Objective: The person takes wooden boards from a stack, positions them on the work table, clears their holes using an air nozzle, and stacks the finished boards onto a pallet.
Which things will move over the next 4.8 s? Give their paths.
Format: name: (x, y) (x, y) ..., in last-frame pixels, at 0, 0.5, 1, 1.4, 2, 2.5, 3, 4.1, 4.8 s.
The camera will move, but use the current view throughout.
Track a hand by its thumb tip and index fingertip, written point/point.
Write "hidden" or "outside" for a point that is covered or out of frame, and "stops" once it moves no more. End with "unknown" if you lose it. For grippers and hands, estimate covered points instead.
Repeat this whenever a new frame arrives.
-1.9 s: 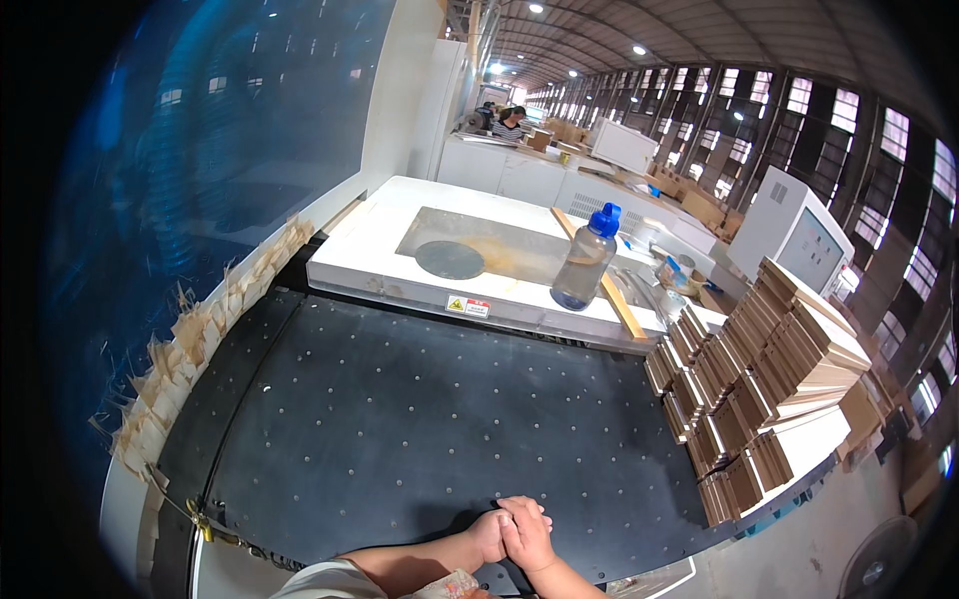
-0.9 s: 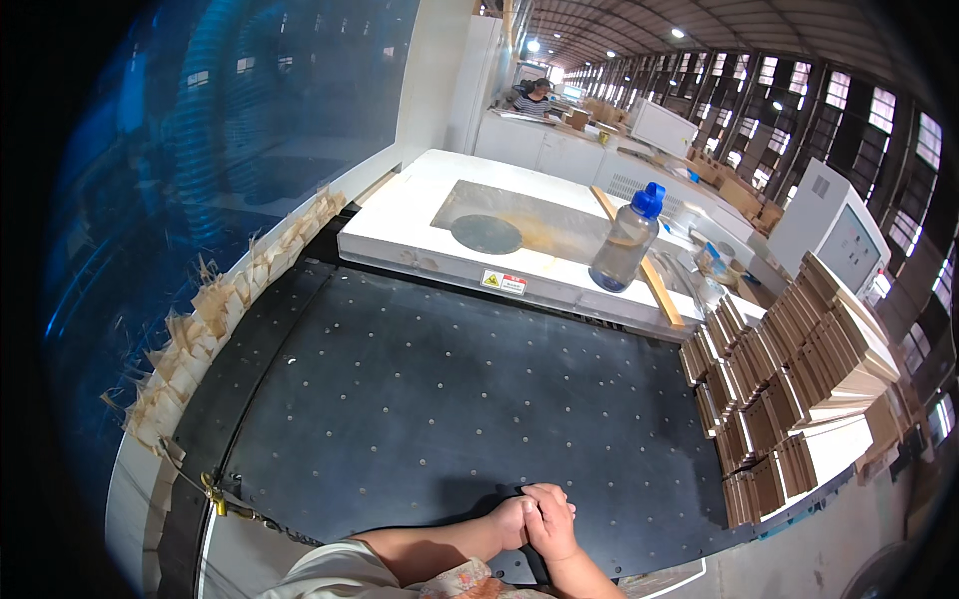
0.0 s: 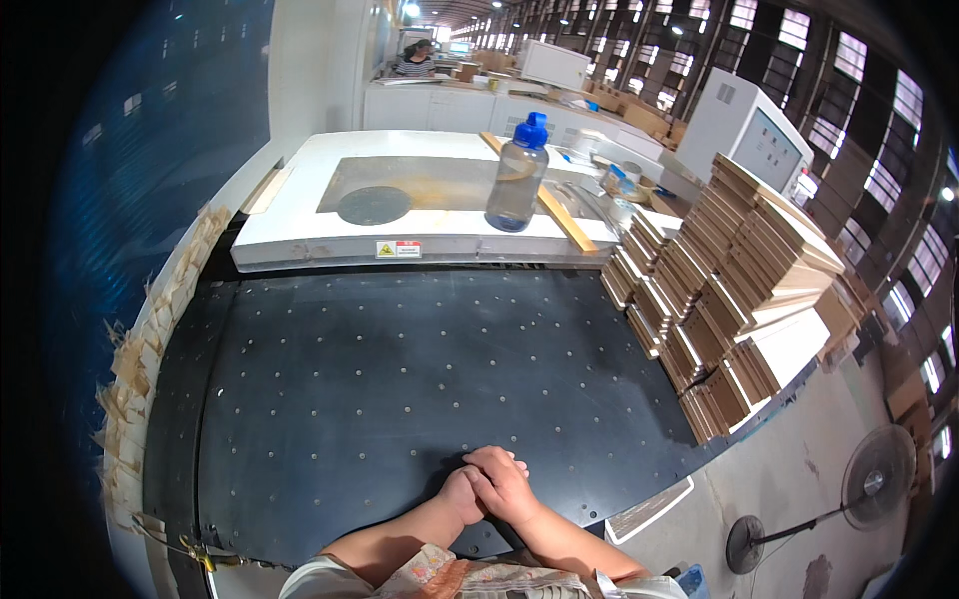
white grooved board: (790, 344) (790, 344) (790, 344) (794, 343) (767, 374) (641, 414) (464, 467) (432, 455) (428, 444)
left hand: (492, 459)/(511, 459) (488, 455)/(504, 457) (492, 451)/(514, 454) (484, 447)/(508, 451) (600, 426)/(628, 433) (428, 458)/(452, 431) (269, 499)/(279, 480) (458, 494)/(438, 439) (341, 424)/(368, 404)
right hand: (471, 473)/(468, 457) (477, 472)/(476, 453) (760, 384)/(782, 360) (765, 380)/(765, 377) (656, 443)/(660, 421) (593, 516)/(592, 491) (563, 474)/(541, 464) (514, 533)/(509, 519) (506, 490)/(509, 469)

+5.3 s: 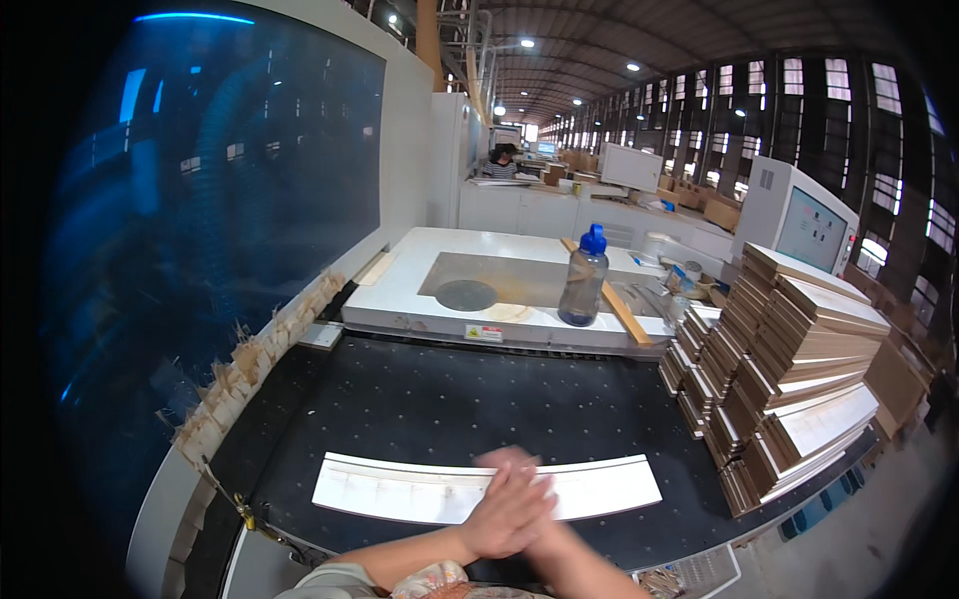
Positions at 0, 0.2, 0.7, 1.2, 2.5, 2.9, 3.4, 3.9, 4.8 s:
left hand: (537, 529)/(554, 495) (487, 492)/(493, 467) (471, 532)/(471, 476) (464, 526)/(467, 469) (411, 413)/(464, 464) (410, 420)/(461, 463) (363, 416)/(415, 463) (310, 363)/(321, 380) (297, 367)/(296, 360)
right hand: (538, 466)/(522, 455) (491, 509)/(472, 498) (446, 576)/(431, 574) (427, 561)/(417, 566) (563, 508)/(500, 518) (492, 431)/(494, 482) (446, 529)/(431, 541) (446, 533)/(435, 545) (432, 511)/(424, 522)

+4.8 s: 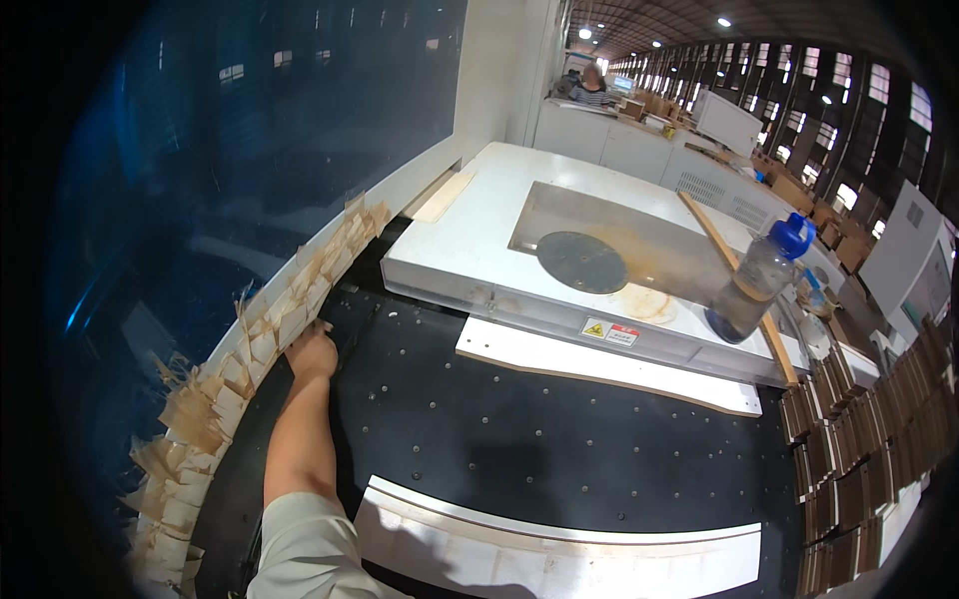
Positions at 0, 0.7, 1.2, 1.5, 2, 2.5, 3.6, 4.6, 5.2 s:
white grooved board: (551, 562) (551, 562) (551, 562) (551, 562) (551, 562) (551, 562) (551, 562) (551, 562) (597, 550)
thin wooden offcut strip: hidden (496, 437) (682, 587) (784, 570) hidden hidden outside hidden hidden
left hand: (318, 329)/(317, 316) (499, 449)/(503, 439) outside (739, 564)/(779, 517) outside outside outside outside outside/(611, 560)

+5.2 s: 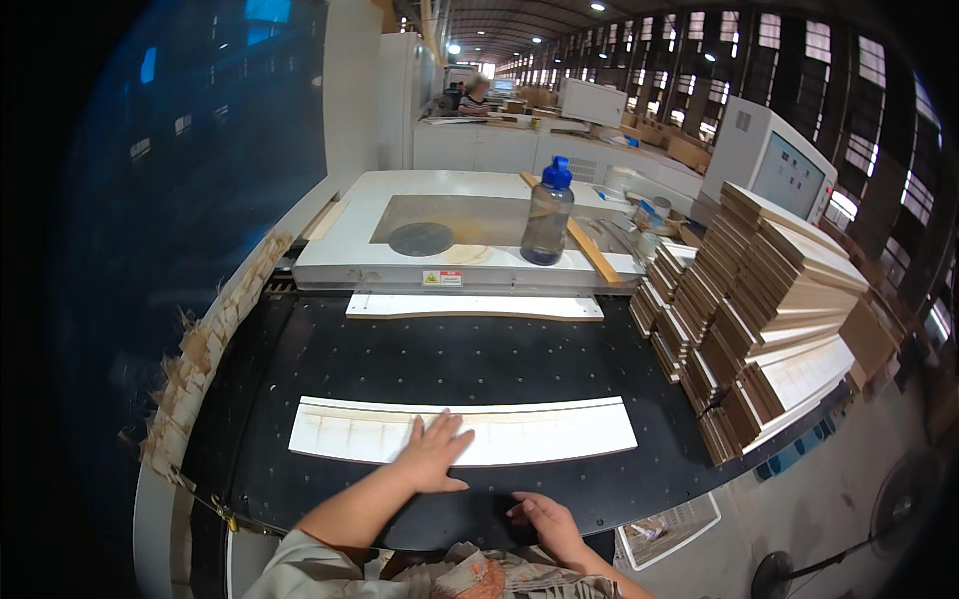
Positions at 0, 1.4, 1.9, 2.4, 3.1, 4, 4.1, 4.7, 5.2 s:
white grooved board: (465, 434) (476, 386) (486, 387) (489, 392) (475, 387) (418, 338) stops
white board with drilled holes: (475, 305) (475, 305) (484, 314) (457, 325) (473, 352) (480, 470) (484, 471) (470, 455) (455, 441)
left hand: (464, 488)/(472, 436) (432, 415)/(428, 400) (400, 332)/(375, 315) (413, 371)/(394, 347) (434, 378)/(414, 351) (421, 483)/(406, 447) (420, 481)/(405, 446) (411, 465)/(394, 425) (436, 370)/(431, 340)
right hand: (525, 503)/(513, 497) (516, 401)/(510, 388) (549, 408)/(546, 395) (553, 419)/(548, 407) (534, 412)/(528, 401) (432, 383)/(422, 385) (438, 437)/(432, 429) (475, 482)/(467, 460) (450, 472)/(436, 450)

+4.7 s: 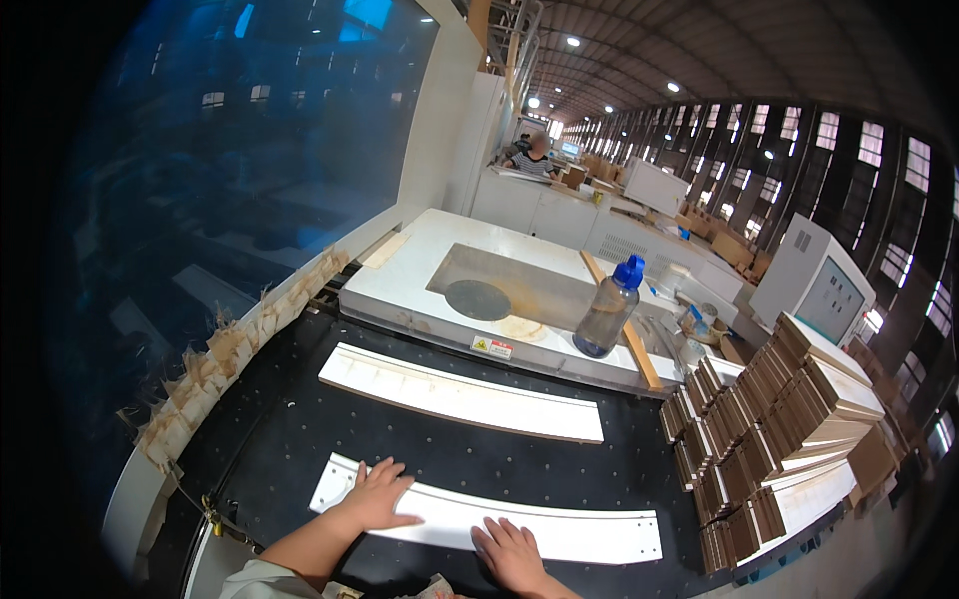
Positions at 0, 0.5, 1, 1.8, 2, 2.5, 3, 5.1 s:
white grooved board: (458, 398) (465, 400) (429, 365) (421, 354) (425, 355) (426, 354) (426, 355) (417, 360)
left hand: (423, 522)/(413, 479) (466, 433)/(468, 403) (417, 379)/(412, 363) (429, 357)/(401, 354) (428, 364)/(402, 361) (431, 364)/(404, 358) (432, 368)/(405, 359) (473, 528)/(470, 474)
right hand: (482, 551)/(479, 529) (460, 537)/(452, 514) (463, 541)/(454, 521) (457, 543)/(449, 523) (451, 544)/(447, 523) stops

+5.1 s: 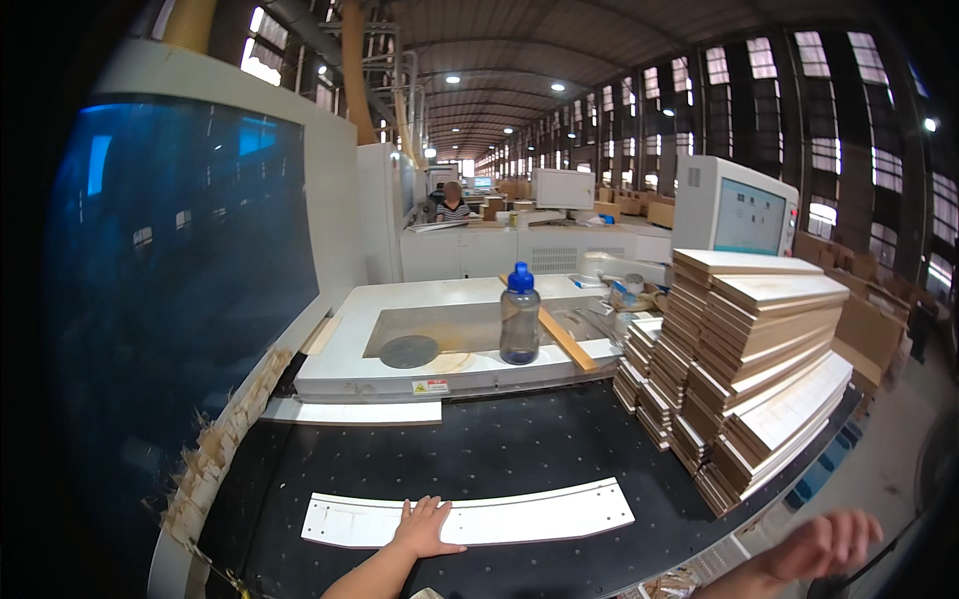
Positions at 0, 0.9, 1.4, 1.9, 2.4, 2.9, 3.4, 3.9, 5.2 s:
right hand: (843, 545)/(861, 519) outside/(537, 585) outside/(541, 591) (618, 512)/(613, 504) (519, 590)/(517, 589) (517, 589)/(515, 587) (520, 591)/(519, 590) (524, 594)/(526, 593) outside/(527, 593)

